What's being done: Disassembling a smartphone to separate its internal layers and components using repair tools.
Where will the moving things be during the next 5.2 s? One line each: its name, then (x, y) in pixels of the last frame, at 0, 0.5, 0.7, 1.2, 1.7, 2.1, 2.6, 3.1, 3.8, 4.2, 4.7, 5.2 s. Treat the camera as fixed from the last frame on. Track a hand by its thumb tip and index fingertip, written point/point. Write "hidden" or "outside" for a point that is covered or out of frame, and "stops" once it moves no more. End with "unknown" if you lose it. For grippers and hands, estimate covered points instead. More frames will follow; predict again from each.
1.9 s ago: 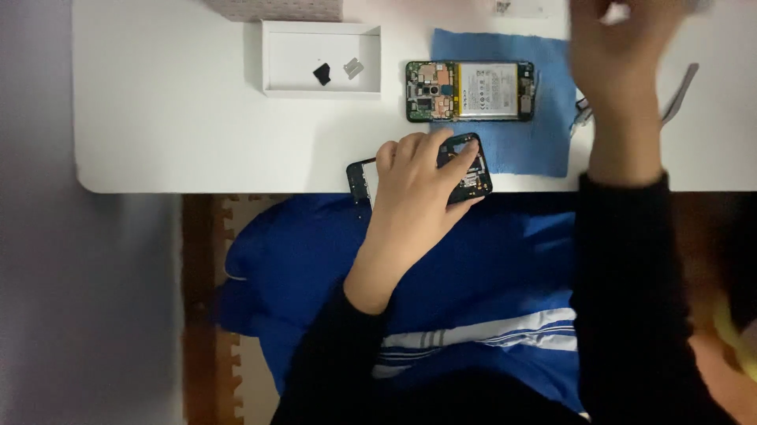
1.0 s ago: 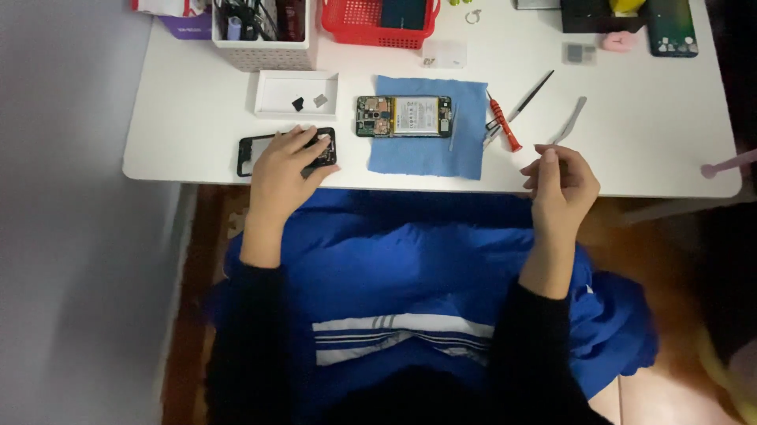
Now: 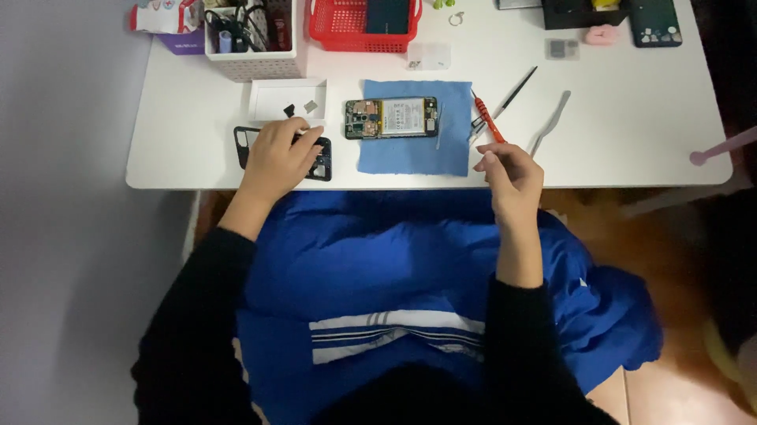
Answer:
opened smartphone with exposed battery: (392, 118) (392, 118) (392, 118) (391, 120) (386, 128) (386, 128) (389, 126) (377, 105) (417, 124) (426, 135) stops
blue cloth: (415, 128) (415, 128) (415, 128) (415, 128) (415, 128) (415, 128) (416, 137) (411, 137) (417, 150) (414, 144) stops
flat metal pry tool: (440, 129) (440, 129) (440, 129) (449, 130) (482, 115) (488, 108) stops
red screwdriver: (487, 119) (487, 119) (487, 119) (487, 119) (487, 119) (487, 119) (487, 119) (487, 119) (487, 119) (487, 119) (520, 95) (553, 80)
left hand: (318, 143)/(319, 128) (318, 139)/(307, 138) (362, 134)/(357, 120) (383, 144)/(376, 102) (383, 161)/(372, 112) (380, 159)/(373, 109) (394, 155)/(374, 112) (386, 135)/(358, 98) (419, 151)/(403, 108) (419, 167)/(412, 120) (412, 161)/(404, 107) (412, 160)/(400, 97)
right hand: (487, 150)/(479, 147) (466, 155)/(463, 148) (440, 142)/(450, 135) (464, 147)/(467, 144) (501, 128)/(501, 122) (494, 131)/(487, 111) (448, 152)/(455, 132) (428, 162)/(431, 144) (395, 236)/(392, 194) (535, 145)/(543, 138) (537, 110)/(540, 101) (574, 95)/(573, 95)

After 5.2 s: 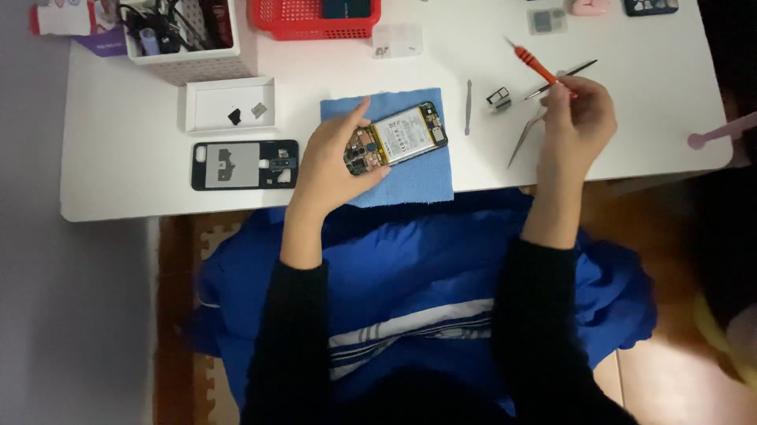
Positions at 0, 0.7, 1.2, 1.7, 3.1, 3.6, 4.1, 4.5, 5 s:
red screwdriver: (541, 70) (423, 95) (306, 93) (305, 101) (429, 84) (511, 99) (526, 114) (542, 131) (542, 131)
thin black-handled pick tool: (550, 85) (550, 85) (550, 85) (550, 85) (550, 85) (550, 85) (550, 76) (627, 50) (655, 106)
left hand: (387, 169)/(367, 99) (361, 178)/(348, 115) (350, 183)/(327, 130) (352, 183)/(334, 137) (355, 177)/(333, 133) (356, 177)/(335, 134) (358, 176)/(336, 131) (437, 182)/(434, 147) (466, 230)/(459, 176)
right hand: (564, 85)/(563, 84) (529, 114)/(506, 140) (499, 126)/(450, 147) (468, 138)/(449, 143) (529, 110)/(534, 92) (585, 124)/(587, 103) (535, 90)/(526, 97) (621, 44)/(621, 53) (592, 63)/(598, 42)

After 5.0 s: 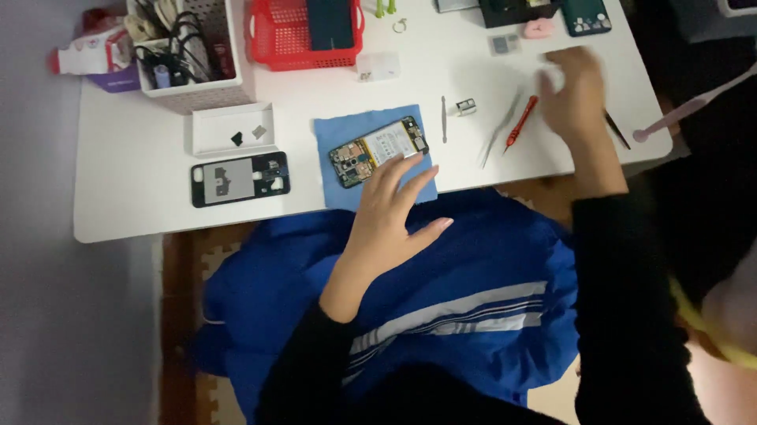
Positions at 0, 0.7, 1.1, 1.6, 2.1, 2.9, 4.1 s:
red screwdriver: (520, 124) (520, 124) (520, 124) (520, 124) (520, 124) (534, 104) (496, 132)
silver tweezers: (502, 125) (502, 125) (502, 125) (502, 125) (502, 125) (547, 113) (575, 109)
black SIM tray: (465, 104) (434, 133) (251, 118) (223, 140) stops
small gray metal block: (467, 111) (443, 122) (465, 84) (449, 66) stops
left hand: (446, 218)/(436, 171) (453, 137)/(435, 107) (251, 115)/(250, 109) (335, 166)/(324, 149) (361, 185)/(333, 141) (361, 188)/(336, 145) (364, 188)/(338, 145)
right hand: (541, 77)/(544, 59) (436, 123)/(438, 113) (459, 70)/(462, 68) (449, 67)/(447, 59) (436, 114)/(433, 103) (541, 105)/(557, 94) (575, 102)/(588, 109)

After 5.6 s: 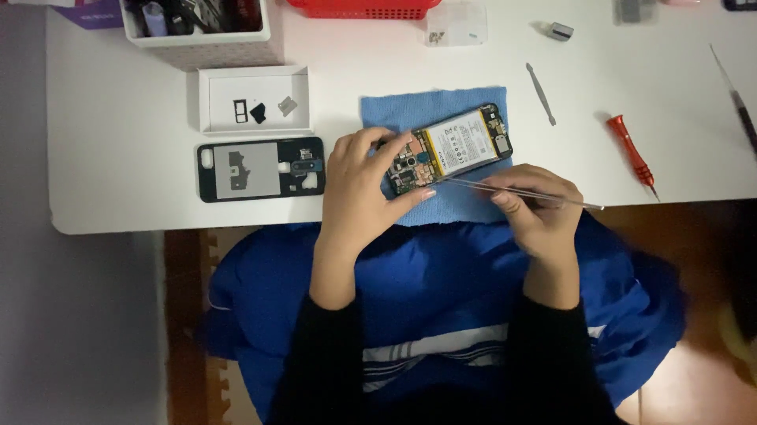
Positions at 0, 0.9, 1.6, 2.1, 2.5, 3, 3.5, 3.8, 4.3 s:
silver tweezers: (525, 194) (512, 218) (483, 237) (480, 238) (490, 242) (481, 225) (468, 273) (458, 271) (410, 246)
left hand: (427, 193)/(407, 136) (427, 192)/(406, 137) (429, 191)/(407, 136) (428, 190)/(408, 137) (427, 190)/(406, 137) (427, 191)/(403, 137) (422, 191)/(403, 137) (424, 195)/(404, 138) (440, 219)/(429, 214)
right hand: (486, 188)/(488, 180) (465, 201)/(475, 193) (449, 214)/(453, 206) (453, 212)/(456, 204) (466, 211)/(465, 206) (477, 190)/(475, 179) (458, 231)/(463, 222) (455, 229)/(455, 220) (443, 185)/(435, 177)

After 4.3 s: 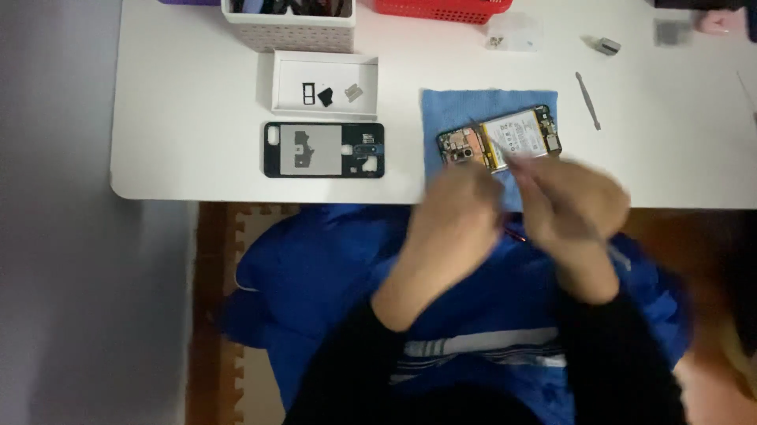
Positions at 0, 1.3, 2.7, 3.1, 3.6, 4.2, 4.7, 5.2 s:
red screwdriver: (512, 234) (505, 208) (485, 72) stops
silver tweezers: (546, 191) (721, 220) (676, 209) (670, 207) (662, 207) (567, 189) (550, 201) (521, 209)
small clear bag of screws: (512, 33) (512, 33) (512, 39) (512, 39) (530, 41) stops
left hand: (501, 203)/(489, 198) (495, 231)/(495, 230) (477, 53)/(495, 34) (471, 50)/(477, 54) (504, 54)/(511, 21) (485, 191)/(453, 138) (479, 188)/(451, 131) (472, 190)/(454, 123)
right hand: (521, 165)/(511, 159) (721, 196)/(706, 179) (675, 181)/(642, 178) (669, 179)/(637, 177) (643, 188)/(628, 174) (519, 173)/(522, 159) (505, 185)/(509, 169) (487, 185)/(490, 172)

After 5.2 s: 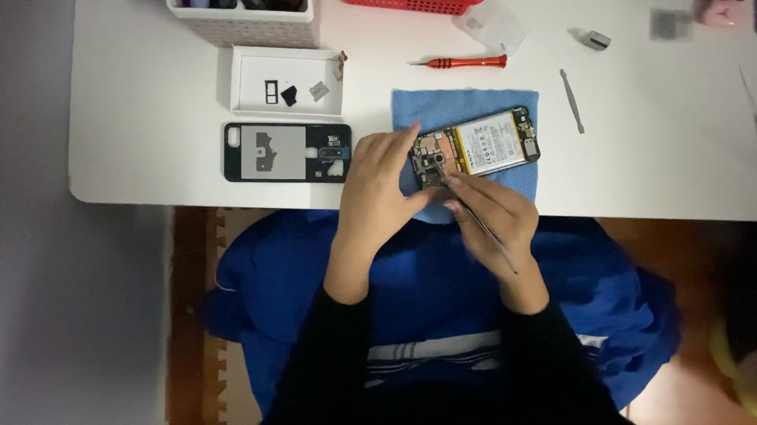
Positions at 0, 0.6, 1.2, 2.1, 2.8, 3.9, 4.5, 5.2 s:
silver tweezers: (478, 220) (470, 223) (471, 220) (480, 215) (471, 224) (469, 227) (462, 224) (462, 227)

